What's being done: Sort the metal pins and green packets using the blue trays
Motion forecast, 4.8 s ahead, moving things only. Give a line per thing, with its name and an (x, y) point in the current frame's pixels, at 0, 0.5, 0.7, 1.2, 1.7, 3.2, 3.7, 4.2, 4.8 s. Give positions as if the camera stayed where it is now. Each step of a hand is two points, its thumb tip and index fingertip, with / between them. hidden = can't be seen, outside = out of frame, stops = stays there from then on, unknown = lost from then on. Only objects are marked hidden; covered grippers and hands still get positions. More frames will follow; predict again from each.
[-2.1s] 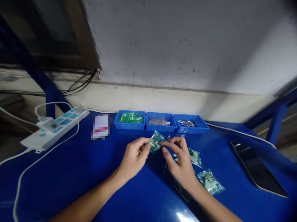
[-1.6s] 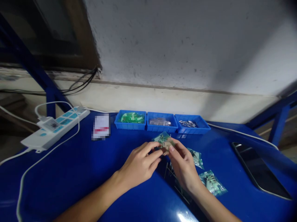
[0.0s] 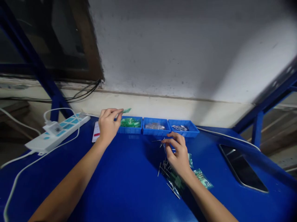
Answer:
green packet: (190, 160) (190, 160) (185, 158) (163, 151) (151, 151) (154, 147) (149, 142) (143, 146) (146, 145)
left hand: (122, 114)/(123, 111) (135, 132)/(134, 126) (145, 143)/(147, 137) (158, 153)/(159, 150) (143, 142)/(146, 141) (148, 148)/(153, 150) (144, 147)/(145, 147) (143, 150)/(148, 150) (145, 151)/(150, 145)
right hand: (169, 144)/(162, 143) (179, 150)/(176, 144) (184, 156)/(181, 149) (163, 155)/(163, 153) (158, 148)/(158, 152) (157, 149)/(159, 149) (157, 147)/(152, 147) (147, 153)/(144, 141) (152, 153)/(152, 145)

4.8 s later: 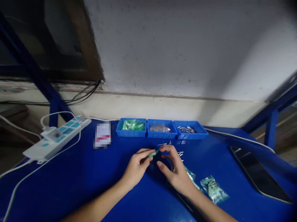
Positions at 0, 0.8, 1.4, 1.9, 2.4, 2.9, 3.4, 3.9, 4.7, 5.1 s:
green packet: (154, 153) (145, 144) (132, 125) hidden hidden hidden hidden hidden hidden hidden
green packet: (214, 189) (214, 189) (213, 187) (205, 150) (145, 142) (156, 148) (148, 150) (174, 132) (170, 142) (164, 141)
green packet: (193, 193) (193, 193) (193, 193) (193, 193) (193, 193) (193, 193) (193, 193) (193, 193) (174, 164) (167, 162)
green packet: (185, 175) (185, 175) (185, 175) (185, 175) (185, 175) (185, 175) (185, 175) (185, 175) (172, 158) (164, 156)
pile of metal pins: (178, 157) (178, 157) (178, 157) (178, 157) (178, 157) (178, 157) (178, 157) (178, 157) (176, 168) (167, 169)
left hand: (152, 158)/(157, 151) (144, 143)/(143, 133) (133, 126)/(133, 120) (141, 141)/(139, 130) (143, 145)/(145, 147) (146, 154)/(153, 149) (145, 150)/(146, 150) (169, 187)/(175, 173) (176, 173)/(178, 165) (171, 165)/(163, 146)
right hand: (160, 161)/(160, 152) (164, 160)/(158, 154) (218, 189)/(222, 168) (208, 152)/(211, 143) (152, 157)/(145, 151) (155, 151)/(155, 150) (154, 161)/(150, 154) (177, 136)/(176, 141) (174, 138)/(174, 146) (167, 138)/(168, 146)

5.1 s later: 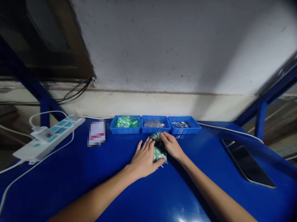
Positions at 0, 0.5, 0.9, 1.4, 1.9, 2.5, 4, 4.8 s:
green packet: (157, 136) (153, 145) (153, 143) (155, 148) (153, 151) (153, 147) (147, 144) (148, 147)
green packet: (161, 157) (157, 164) stops
green packet: (157, 151) (154, 157) (151, 158) stops
pile of metal pins: (160, 163) (153, 172) (143, 166) stops
left hand: (164, 159)/(157, 142) (157, 163)/(157, 149) (144, 140)/(149, 147) (146, 153)/(152, 154) (141, 145)/(145, 148) (151, 156)/(156, 155) (142, 143)/(144, 147) (141, 140)/(147, 146)
right hand: (160, 133)/(162, 141) (158, 140)/(156, 147) (158, 149)/(152, 142) (159, 145)/(156, 154) (162, 153)/(155, 146) (157, 145)/(154, 151) (157, 154)/(152, 149) (159, 157)/(152, 151)

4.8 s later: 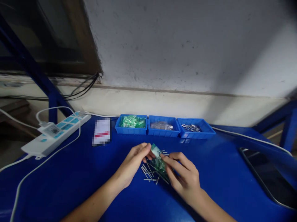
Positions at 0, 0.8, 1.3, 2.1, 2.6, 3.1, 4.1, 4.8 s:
green packet: (156, 152) (159, 149) (158, 145) (159, 159) (159, 154) (162, 155) (134, 121) hidden
left hand: (149, 144)/(155, 151) (157, 153)/(162, 157) (151, 146)/(151, 147) (151, 151)/(155, 156) (152, 144)/(158, 152) (157, 161)/(170, 162) (132, 120)/(134, 119) (154, 154)/(157, 144)
right hand: (168, 164)/(162, 158) (168, 158)/(163, 158) (173, 147)/(171, 144) (170, 150)/(164, 158) (169, 160)/(166, 160) (169, 150)/(165, 157) (170, 154)/(164, 151) (183, 138)/(179, 138)

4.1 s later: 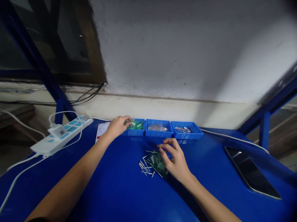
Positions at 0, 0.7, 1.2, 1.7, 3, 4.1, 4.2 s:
left hand: (131, 123)/(132, 122) (149, 148)/(152, 140) unknown
right hand: (162, 149)/(157, 148) (174, 137)/(171, 138) (187, 136)/(186, 136) (180, 143)/(179, 145) (159, 152)/(158, 153) stops

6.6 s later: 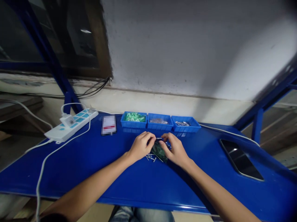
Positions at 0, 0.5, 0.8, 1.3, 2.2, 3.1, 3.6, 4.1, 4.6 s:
metal pin: (159, 139) (159, 139) (158, 140) (158, 139) (152, 140) (157, 139) stops
left hand: (155, 139)/(156, 141) (155, 138)/(156, 140) (155, 138)/(155, 141) (154, 137)/(155, 142) (147, 139)/(148, 141) (154, 137)/(154, 141) (154, 138)/(155, 139) (155, 138)/(155, 137) (153, 137)/(153, 139)
right hand: (162, 142)/(161, 140) (164, 140)/(163, 143) (161, 142)/(160, 143) (161, 144)/(160, 141) (166, 136)/(166, 135) (160, 142)/(158, 141) stops

